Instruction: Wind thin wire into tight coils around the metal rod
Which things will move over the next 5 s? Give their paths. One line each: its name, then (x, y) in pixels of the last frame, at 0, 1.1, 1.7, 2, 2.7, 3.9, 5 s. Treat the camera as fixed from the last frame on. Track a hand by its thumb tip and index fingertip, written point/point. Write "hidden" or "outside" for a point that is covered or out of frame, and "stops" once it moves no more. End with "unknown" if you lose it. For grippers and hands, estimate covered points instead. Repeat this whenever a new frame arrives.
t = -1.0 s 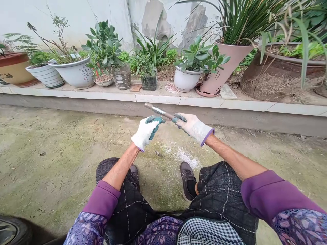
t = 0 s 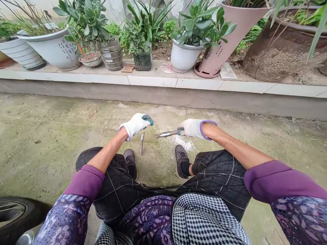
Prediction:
metal rod with wire coil: (174, 133) (166, 129) (158, 103) (156, 104) (161, 103) (160, 108) (164, 119)
short stick spool of thin wire: (142, 142) (140, 145) (143, 151) (139, 151) (142, 152) (144, 148) (147, 151)
left hand: (152, 125)/(153, 126) (155, 130)/(155, 131) (153, 116)/(157, 116) (149, 117)/(153, 116) (150, 124)/(154, 124) (151, 120)/(156, 120) (154, 123)/(156, 125)
right hand: (181, 130)/(184, 133) (171, 131)/(176, 129) (165, 108)/(166, 108) (163, 112)/(162, 114) (166, 106)/(167, 109) (168, 113)/(168, 114) (171, 123)/(171, 121)

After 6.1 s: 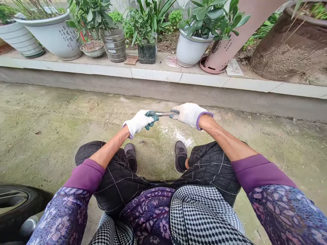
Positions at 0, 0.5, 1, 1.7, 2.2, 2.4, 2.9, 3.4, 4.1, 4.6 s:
metal rod with wire coil: (167, 114) (162, 105) (166, 121) (158, 101) (164, 113) (166, 116) (160, 99) (165, 125) (159, 100) (162, 125)
short stick spool of thin wire: (143, 137) (144, 138) (143, 139) (145, 139) (140, 138) (141, 140) (143, 143) (143, 132) (151, 142) (146, 139)
left hand: (155, 120)/(157, 121) (152, 115)/(156, 115) (152, 121)/(155, 121) (152, 111)/(155, 111) (153, 122)/(154, 123) (156, 121)/(156, 123) (153, 115)/(158, 114) (151, 118)/(155, 117) (152, 115)/(156, 113) (150, 116)/(154, 115)
right hand: (172, 117)/(172, 116) (167, 111)/(167, 112) (172, 123)/(173, 124) (162, 107)/(164, 112) unknown

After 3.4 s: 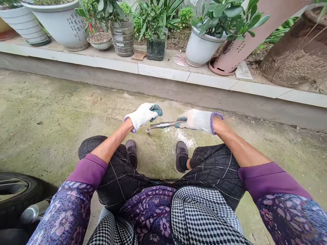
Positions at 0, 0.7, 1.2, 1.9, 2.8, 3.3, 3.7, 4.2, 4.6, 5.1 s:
metal rod with wire coil: (171, 124) (167, 98) (169, 124) (168, 102) (170, 118) (169, 97) (169, 117) (171, 107) (167, 98) (171, 123)
short stick spool of thin wire: (148, 129) (156, 140) (151, 136) (145, 132) (142, 130) (152, 140) (146, 134) (141, 138) (152, 133) (135, 138)
left hand: (156, 116)/(161, 115) (159, 113)/(163, 111) (157, 113)/(160, 113) (161, 113)/(164, 113) (158, 114)/(160, 115) (160, 113)/(164, 113) (157, 109)/(159, 109) (159, 112)/(162, 112) (158, 110)/(160, 111) (155, 115)/(160, 115)
right hand: (179, 126)/(182, 127) (169, 104)/(172, 108) (174, 127)/(179, 129) (172, 107)/(175, 111) (177, 122)/(182, 124) (171, 104)/(175, 108) (173, 123)/(175, 125) (176, 112)/(179, 112) (168, 105)/(171, 109) (177, 127)/(181, 127)

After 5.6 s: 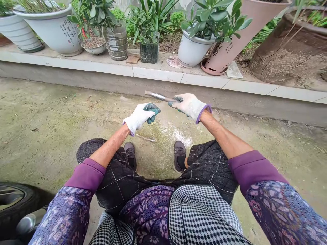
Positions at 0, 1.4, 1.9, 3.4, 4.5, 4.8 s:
metal rod with wire coil: (166, 99) (162, 101) hidden (166, 107) (165, 123) (163, 106)
short stick spool of thin wire: (146, 138) (142, 134) (140, 144) (146, 143) (135, 142) (141, 140)
left hand: (156, 113)/(159, 112) (154, 110)/(156, 110) (154, 117)/(157, 116) (156, 116)/(158, 116) (154, 119)/(156, 118) (157, 114)/(158, 114)
right hand: (168, 105)/(173, 107) (164, 110)/(167, 112) unknown

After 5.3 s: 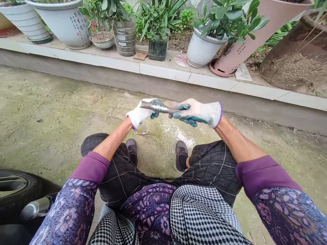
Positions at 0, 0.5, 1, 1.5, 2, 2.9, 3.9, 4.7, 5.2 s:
metal rod with wire coil: (168, 110) (169, 116) (167, 101) (170, 117) (170, 105) (169, 110) (166, 119) (170, 100) (170, 122)
right hand: (169, 117)/(172, 118) (174, 120)/(177, 120) (170, 108)/(176, 110) (173, 126)/(175, 126) (174, 111)/(176, 112) (171, 117)/(172, 118) (169, 123)/(167, 119) (173, 105)/(175, 108) (173, 127)/(174, 127)

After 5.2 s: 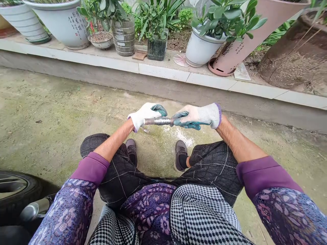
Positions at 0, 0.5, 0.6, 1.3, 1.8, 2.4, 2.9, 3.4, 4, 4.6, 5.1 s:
metal rod with wire coil: (169, 122) (169, 109) (169, 107) (166, 94) (171, 121) (168, 106) (166, 102) (169, 126) (166, 114) (167, 101) (170, 121)
left hand: (161, 116)/(164, 115) (163, 117)/(164, 117) (165, 114)/(166, 115) (159, 109)/(162, 109) (159, 117)/(163, 118) (162, 112)/(163, 113) (161, 110)/(161, 110) (159, 123)/(164, 122) (160, 114)/(162, 114) (160, 114)/(164, 112) (161, 117)/(163, 118)

